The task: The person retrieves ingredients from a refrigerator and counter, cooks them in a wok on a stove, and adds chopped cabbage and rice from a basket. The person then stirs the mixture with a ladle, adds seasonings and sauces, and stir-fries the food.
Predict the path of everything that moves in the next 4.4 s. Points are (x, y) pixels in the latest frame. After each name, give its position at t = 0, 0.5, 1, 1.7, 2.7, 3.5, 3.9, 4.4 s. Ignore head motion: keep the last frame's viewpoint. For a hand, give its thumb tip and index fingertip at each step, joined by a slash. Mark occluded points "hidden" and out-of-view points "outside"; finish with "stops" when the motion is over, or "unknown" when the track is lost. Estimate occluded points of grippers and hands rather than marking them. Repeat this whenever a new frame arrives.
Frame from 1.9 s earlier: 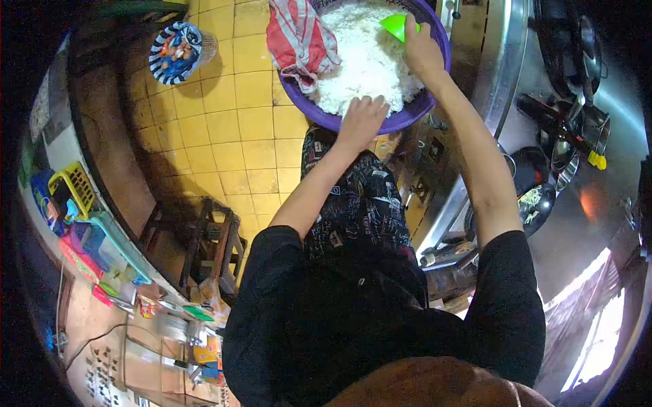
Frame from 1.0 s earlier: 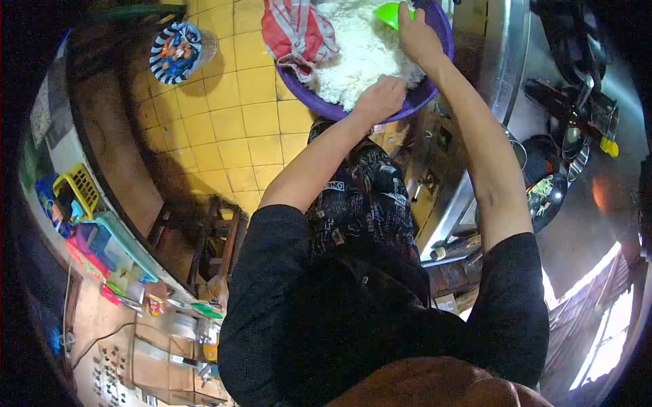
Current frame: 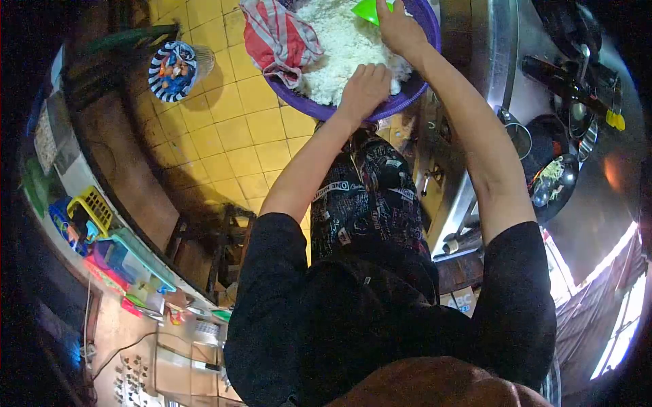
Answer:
green plastic bowl: (369, 10) (368, 10) (367, 12) (369, 13) (375, 10) outside (329, 27) (340, 44)
red and white striped cloth: (278, 41) (278, 41) (278, 41) (278, 41) (278, 41) (277, 35) (270, 34) (271, 29)
left hand: (382, 81)/(382, 76) (373, 88)/(380, 78) (373, 88)/(376, 82) (328, 95)/(327, 76) (309, 86)/(305, 74) (297, 60)/(269, 40) (280, 58)/(269, 45) (286, 59)/(271, 43)
right hand: (367, 21)/outside (369, 22)/outside (380, 22)/outside (387, 21)/outside (393, 21)/outside (365, 2)/outside (348, 28)/(330, 9) (367, 44)/(335, 31)

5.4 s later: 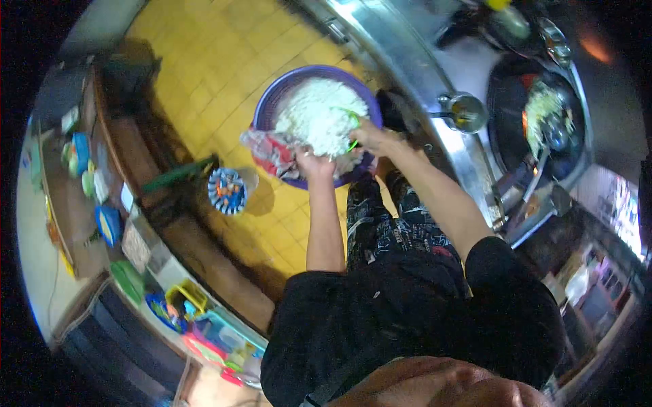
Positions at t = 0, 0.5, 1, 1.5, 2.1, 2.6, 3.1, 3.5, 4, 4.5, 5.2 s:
green plastic bowl: (347, 128) (535, 114) (573, 149) (335, 108) (281, 131) (296, 143) (283, 114) (280, 130) (297, 136) (331, 121) (583, 132)
red and white striped cloth: (272, 153) (272, 153) (272, 153) (272, 153) (265, 150) (266, 151) (265, 151) (265, 150) (265, 149) (256, 160) (275, 157)
left hand: (295, 137)/(307, 123) (505, 76)/(511, 66) (558, 110)/(550, 98) (309, 147)/(303, 140) (284, 165)/(270, 161) (283, 166)/(267, 163) (282, 164)/(268, 161) (284, 165)/(269, 161) (288, 161)/(270, 159) (285, 149)/(285, 139) (587, 83)/(589, 94)
right hand: (350, 136)/(336, 111) (537, 128)/(533, 116) (575, 159)/(583, 155) (357, 103)/(349, 81) (299, 127)/(281, 118) (308, 134)/(292, 137) (304, 107)/(287, 108) (293, 124)/(279, 121) (315, 128)/(294, 130) (343, 131)/(334, 101) (576, 156)/(581, 144)

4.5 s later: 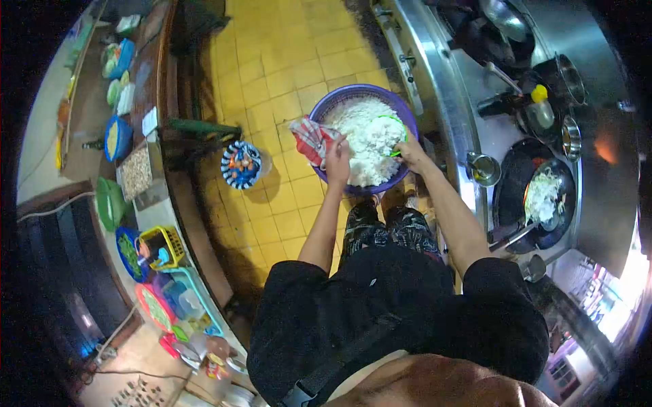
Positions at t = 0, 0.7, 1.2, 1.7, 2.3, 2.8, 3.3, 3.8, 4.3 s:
green plastic bowl: (391, 135) (583, 219) (539, 285) (505, 326) (544, 315) (558, 323) (417, 148) (393, 166) (410, 171)
red and white striped cloth: (314, 139) (365, 162) stops
long-handled metal ladle: (515, 235) (515, 235) (515, 235) (515, 235) (515, 235) (515, 235) (523, 231) (541, 246) (542, 242)
left hand: (347, 140)/(347, 134) (581, 167)/(581, 176) (573, 208)/(571, 209) (564, 209)/(569, 207) (566, 221)/(565, 213) (543, 273)/(546, 258) (382, 130)/(377, 127) (374, 124)/(362, 120) (404, 130)/(400, 121)
right hand: (395, 148)/(394, 123) (560, 220)/(566, 213) (521, 279)/(528, 280) (487, 318)/(495, 319) (518, 287)/(527, 282) (524, 288)/(532, 278) (502, 240)/(511, 240) (518, 273)/(526, 273) (531, 270)/(529, 266)

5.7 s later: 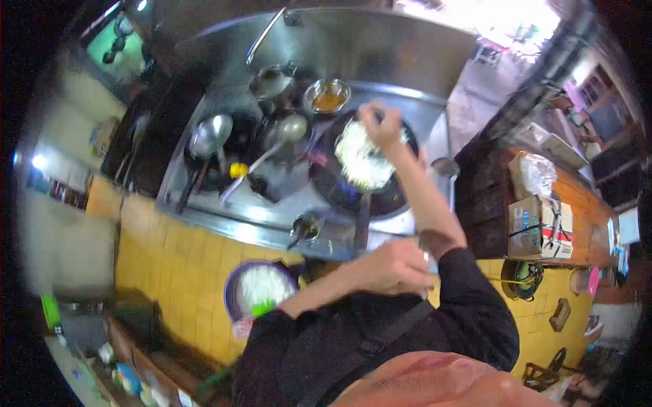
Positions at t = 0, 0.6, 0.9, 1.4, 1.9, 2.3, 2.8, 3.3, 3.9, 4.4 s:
left hand: (421, 287)/(425, 278) (333, 254)/(333, 247) (340, 250)/(339, 243) (345, 248)/(343, 240) (340, 259)/(342, 251) (327, 258)/(328, 253) (278, 264)/(279, 264) (267, 293)/(268, 301) (268, 300)/(261, 298) (274, 294)/(266, 288)
right hand: (363, 109)/(365, 113) (393, 87)/(391, 99) (387, 97)/(384, 108) (380, 99)/(380, 114) (387, 105)/(386, 118) (385, 91)/(383, 104) (384, 90)/(381, 102) (382, 100)/(381, 113) (378, 85)/(377, 98) (386, 102)/(377, 115)

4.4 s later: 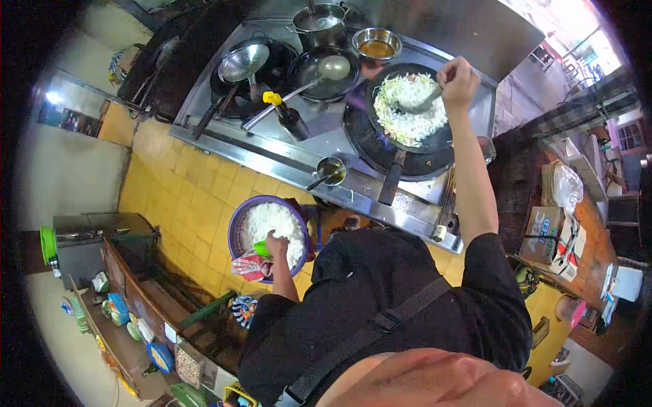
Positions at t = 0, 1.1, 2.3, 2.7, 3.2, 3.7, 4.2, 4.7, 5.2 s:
long-handled metal ladle: (430, 98) (435, 92) (423, 101) (424, 136) (430, 163) (433, 170) (434, 147) (432, 154) (429, 163)
black wok with handle: (411, 107) (411, 107) (411, 107) (414, 109) (424, 142) (418, 128) (413, 114) (402, 135) (407, 134)
left hand: (282, 234)/(275, 227) (274, 240)/(279, 244) (335, 214)/(334, 222) (398, 186)/(394, 189) (426, 183)/(422, 188) (409, 191)/(407, 196) (401, 181)/(397, 179) (426, 185)/(422, 188) (405, 190)/(402, 191)
right hand: (462, 63)/(446, 74) (476, 69)/(454, 71) (457, 91)/(440, 92) (439, 153)/(429, 152) (468, 221)/(466, 196) (460, 221)/(458, 198) (435, 189)/(439, 190) (460, 205)/(464, 193) (462, 221)/(461, 197)

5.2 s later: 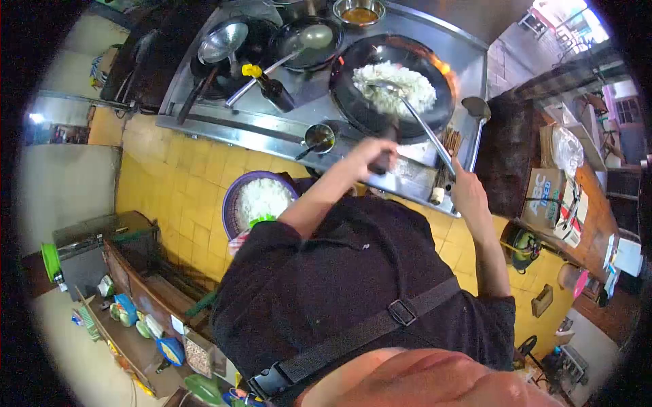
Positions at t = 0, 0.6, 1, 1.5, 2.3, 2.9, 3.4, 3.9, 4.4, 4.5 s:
long-handled metal ladle: (421, 122) (418, 110) (414, 61) (413, 59) (423, 62) (407, 59) (421, 68) (418, 54) (409, 47) (403, 45)
black wok with handle: (392, 88) (393, 69) stops
left hand: (397, 150)/(394, 151) (388, 140)/(384, 139) (348, 169)/(346, 153) (337, 176)/(330, 162) (337, 175)/(333, 162) (339, 174)/(332, 166) (343, 168)/(337, 161) (342, 174)/(335, 168) (332, 179)/(326, 174) (331, 180)/(326, 177)
right hand: (460, 181)/(457, 156) (429, 150)/(433, 156) (452, 40)/(446, 40) outside/(427, 7) (438, 21)/(431, 28) (440, 10)/(433, 22) (431, 35)/(427, 44) (445, 20)/(437, 29) (447, 3)/(440, 12) (441, 7)/(434, 15)

